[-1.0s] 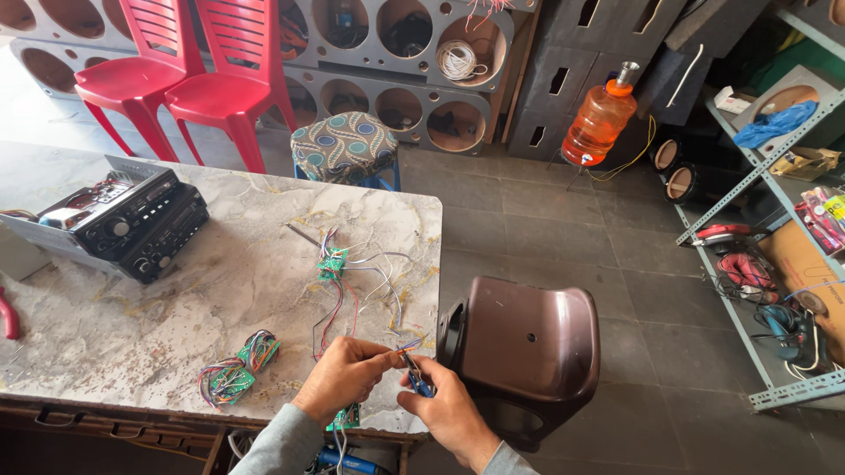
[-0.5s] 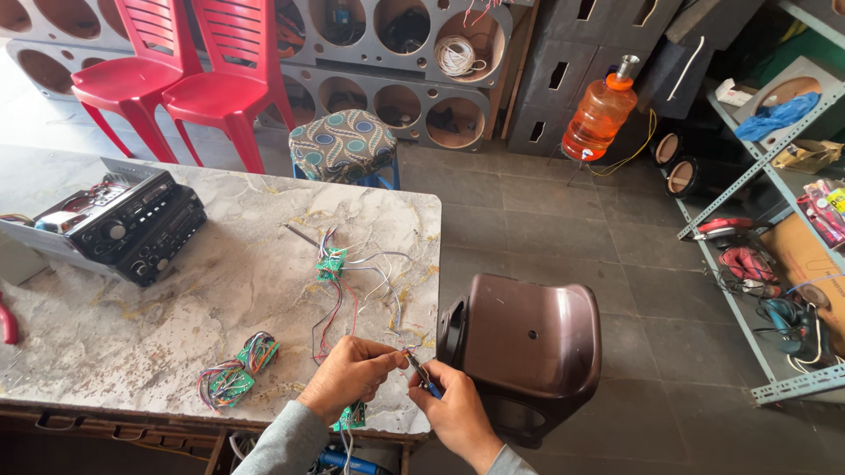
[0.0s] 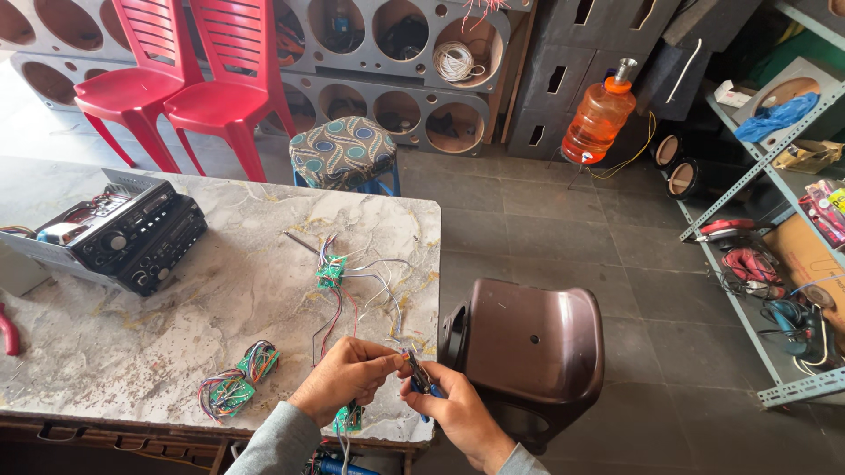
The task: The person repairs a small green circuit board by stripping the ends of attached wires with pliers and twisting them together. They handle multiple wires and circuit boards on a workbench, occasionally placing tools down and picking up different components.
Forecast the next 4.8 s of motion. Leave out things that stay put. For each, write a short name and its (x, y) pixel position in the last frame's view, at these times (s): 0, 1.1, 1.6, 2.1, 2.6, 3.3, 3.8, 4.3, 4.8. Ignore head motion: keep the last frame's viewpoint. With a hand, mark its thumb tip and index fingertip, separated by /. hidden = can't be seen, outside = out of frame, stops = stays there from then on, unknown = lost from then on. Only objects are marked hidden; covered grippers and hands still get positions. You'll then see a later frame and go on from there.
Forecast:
blue-handled wire stripper pliers: (421, 381) (479, 391) (531, 430) (464, 392) (383, 346) (378, 353) stops
small green circuit board with red and black wires: (347, 418) (338, 396) (295, 288) (313, 272) (298, 267) stops
green circuit board with bundled multicolored wires: (259, 360) (259, 360) (259, 360) (259, 360) (259, 360) (250, 359) (217, 408) (300, 399) (364, 384)
left hand: (400, 361)/(407, 376) (357, 328)/(365, 334) (284, 243)/(290, 242) (316, 226)/(313, 235) (257, 274)/(256, 281) (200, 412)/(213, 399) (206, 348)/(276, 377) (287, 337)/(330, 371) (322, 336)/(378, 355)
right hand: (405, 394)/(400, 384) (465, 399)/(462, 381) (498, 433)/(504, 418) unknown

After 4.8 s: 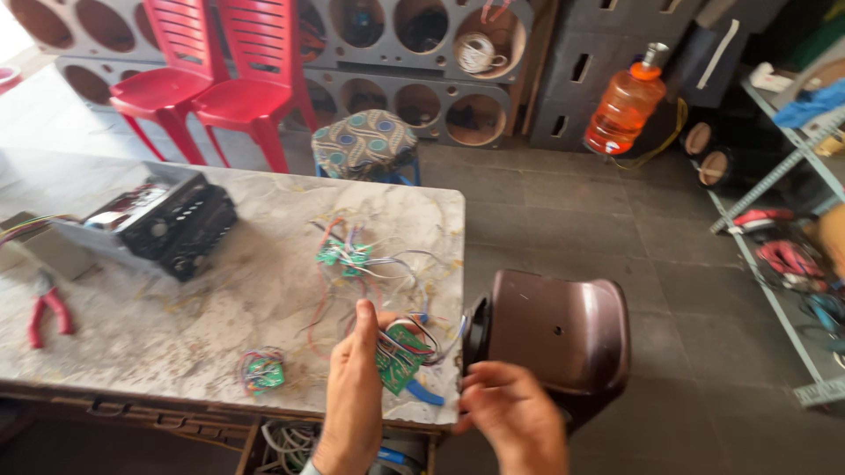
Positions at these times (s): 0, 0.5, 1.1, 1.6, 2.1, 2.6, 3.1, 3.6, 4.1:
green circuit board with bundled multicolored wires: (400, 356) (456, 392) (481, 413) (474, 421) (462, 407) (467, 384) (427, 368) (406, 362) (386, 344)
left hand: (361, 310)/(412, 330) (410, 344)/(462, 360) (463, 382)/(473, 394) (479, 392)/(478, 401) (451, 374)/(470, 375) (452, 372)/(458, 357) (432, 356)/(436, 325) (397, 356)/(404, 330) (367, 340)/(364, 324)
right hand: (474, 389)/(478, 359) (489, 392)/(486, 380) (486, 417)/(496, 389) (556, 375)/(548, 369) (549, 370)/(551, 358) (485, 382)/(480, 359) (444, 384)/(445, 344) (415, 369)/(416, 336) (395, 349)/(394, 308)

